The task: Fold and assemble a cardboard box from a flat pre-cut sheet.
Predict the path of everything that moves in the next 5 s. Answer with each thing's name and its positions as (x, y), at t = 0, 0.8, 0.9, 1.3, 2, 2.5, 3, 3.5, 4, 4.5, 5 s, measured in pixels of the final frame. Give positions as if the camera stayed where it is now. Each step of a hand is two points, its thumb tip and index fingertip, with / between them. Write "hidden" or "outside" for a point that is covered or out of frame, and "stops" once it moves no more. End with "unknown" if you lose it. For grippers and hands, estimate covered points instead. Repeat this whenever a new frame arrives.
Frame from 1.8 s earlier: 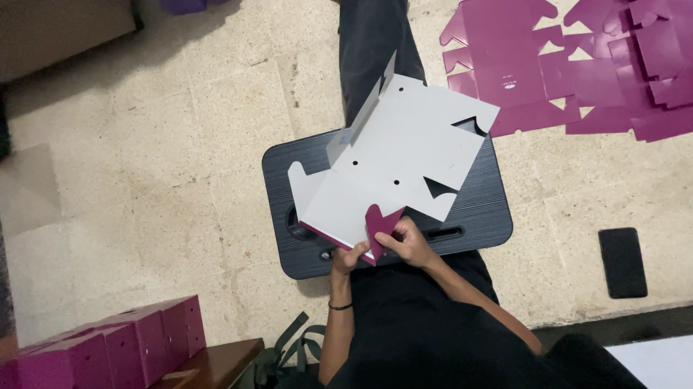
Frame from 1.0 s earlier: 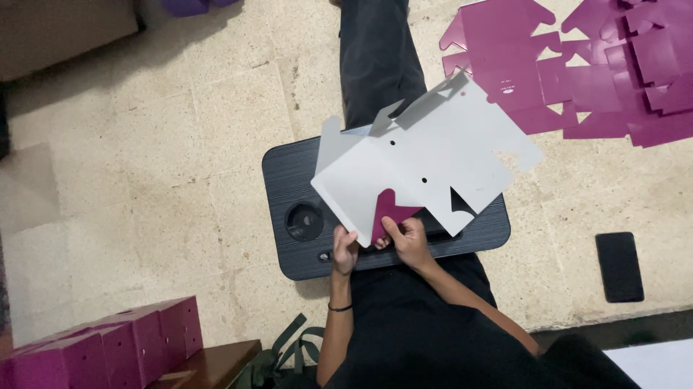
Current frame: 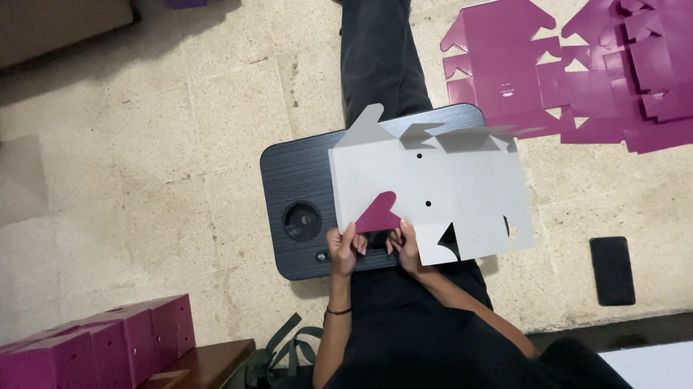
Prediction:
magenta and white cardboard box blank: (428, 186) (428, 185) (429, 187) (430, 186) (444, 187) stops
left hand: (353, 223)/(358, 247) (354, 219)/(365, 241) (351, 219)/(364, 240) (347, 218)/(361, 240) (367, 222)/(373, 240) stops
right hand: (403, 219)/(399, 238) (391, 219)/(388, 239) (392, 219)/(389, 237) (392, 220)/(387, 237) (381, 226)/(379, 239) (390, 220)/(377, 237) stops

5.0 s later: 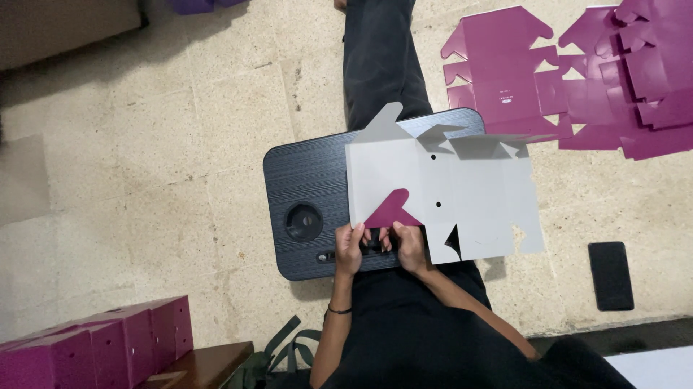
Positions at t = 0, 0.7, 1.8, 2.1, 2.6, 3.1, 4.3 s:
magenta and white cardboard box blank: (440, 188) (429, 187) (421, 186) (421, 183) (419, 181) (418, 182) (411, 182)
left hand: (363, 222)/(369, 240) (370, 222)/(373, 239) (370, 224)/(374, 240) (372, 224)/(377, 237) (369, 225)/(375, 237) (380, 228)/(376, 237) (364, 225)/(365, 239)
right hand: (394, 221)/(377, 236) (394, 219)/(377, 239) (389, 220)/(377, 240) (385, 222)/(378, 239) (382, 228)/(380, 241) stops

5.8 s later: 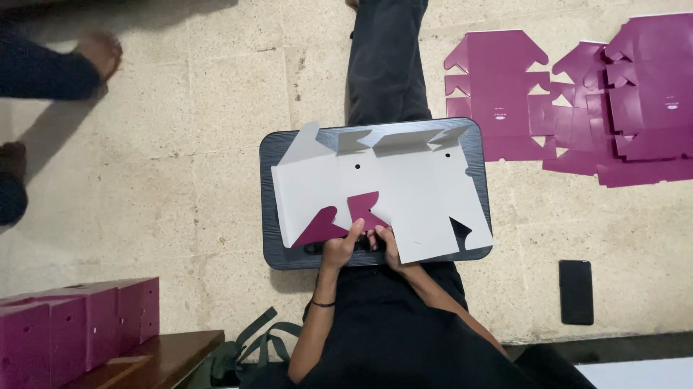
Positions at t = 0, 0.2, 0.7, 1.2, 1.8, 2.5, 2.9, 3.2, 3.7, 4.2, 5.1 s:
magenta and white cardboard box blank: (381, 191) (378, 191) (367, 188) (366, 188) (361, 190) (346, 193) (338, 197) (332, 203) (313, 197) (321, 200) (314, 205)
left hand: (362, 224)/(361, 235) (378, 227)/(372, 239) (343, 219)/(340, 231) (364, 228)/(362, 238) (361, 225)/(359, 236) (366, 225)/(360, 230) (370, 226)/(364, 226) (380, 228)/(378, 232) (340, 217)/(337, 229) (353, 227)/(349, 226) (382, 229)/(374, 216)
right hand: (376, 224)/(366, 239) (376, 223)/(367, 241) (377, 233)/(374, 221) (373, 222)/(369, 240) (385, 221)/(370, 235) (388, 220)/(371, 235) (387, 219)/(371, 234) (382, 218)/(372, 232) (364, 237)/(363, 235) (378, 217)/(370, 236) (383, 213)/(371, 245)

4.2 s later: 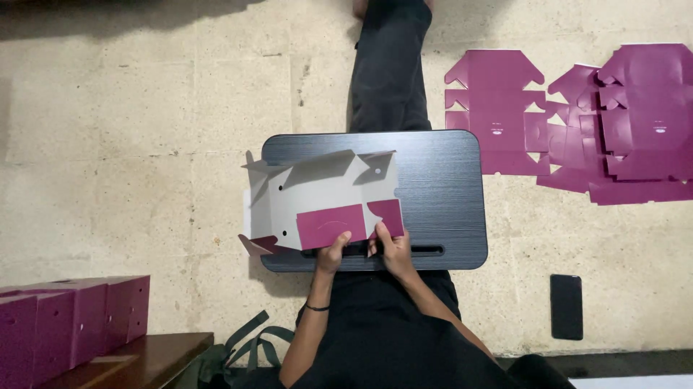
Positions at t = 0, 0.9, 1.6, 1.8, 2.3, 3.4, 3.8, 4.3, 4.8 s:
magenta and white cardboard box blank: (322, 203) (315, 208) (313, 205) (313, 204) (312, 203) (340, 189) (355, 183) (328, 192) (332, 184)
left hand: (352, 232)/(349, 231) (381, 235)/(373, 222) (369, 233)/(358, 219) (368, 232)/(358, 217) (367, 230)/(355, 214) (348, 257)/(350, 239) (352, 235)/(349, 231) (383, 249)/(374, 233) (385, 238)/(378, 256)
right hand: (378, 223)/(369, 241) (384, 218)/(370, 250) (391, 218)/(376, 243) (388, 217)/(376, 240) (385, 218)/(377, 239) (420, 203)/(401, 204) (414, 226)/(409, 234) (416, 192)/(412, 204) (429, 180)/(416, 183)

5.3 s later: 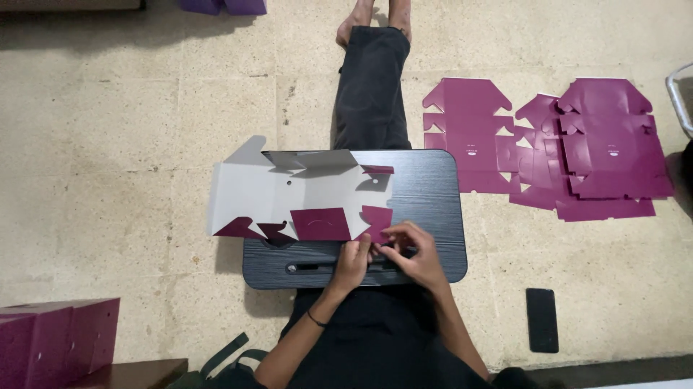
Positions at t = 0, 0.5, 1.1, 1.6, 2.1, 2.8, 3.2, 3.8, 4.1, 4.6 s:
left hand: (365, 236)/(375, 258) (370, 238)/(374, 262) (368, 236)/(374, 261) (363, 235)/(371, 261) (360, 247)/(371, 252) (363, 249)/(374, 251) (359, 249)/(370, 257) (356, 241)/(372, 253) (350, 238)/(371, 256) (337, 240)/(329, 229)
right hand: (380, 247)/(383, 231) (380, 243)/(392, 205) (378, 250)/(374, 216) (374, 248)/(362, 238) (375, 249)/(361, 243) (367, 259)/(363, 252) (368, 261)/(382, 256) (375, 259)/(395, 257) (382, 247)/(395, 242) (399, 224)/(398, 220)

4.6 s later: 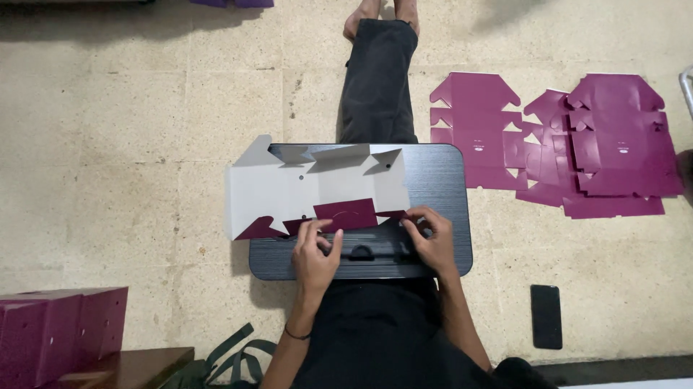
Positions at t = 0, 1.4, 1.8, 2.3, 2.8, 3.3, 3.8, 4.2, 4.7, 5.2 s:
magenta and white cardboard box blank: (322, 191) (328, 188) (330, 193) (334, 196) (339, 197) (338, 199) (346, 197) (359, 195) (355, 200) (351, 197)
left hand: (341, 233)/(333, 222) (339, 223)/(339, 221) (347, 226)/(350, 226) (339, 234)/(328, 216) (323, 230)/(312, 214) (348, 233)/(339, 219) (356, 231)/(355, 222) (378, 249)/(376, 227) (336, 234)/(322, 221) (376, 251)/(370, 236)
right hand: (403, 219)/(403, 215) (395, 222)/(408, 219) (393, 221)/(395, 220) (391, 224)/(391, 223) (403, 219)/(401, 217) (390, 227)/(385, 228) (386, 230)/(381, 231) (380, 235)/(378, 233) (424, 215)/(420, 217) (402, 222)/(404, 203)

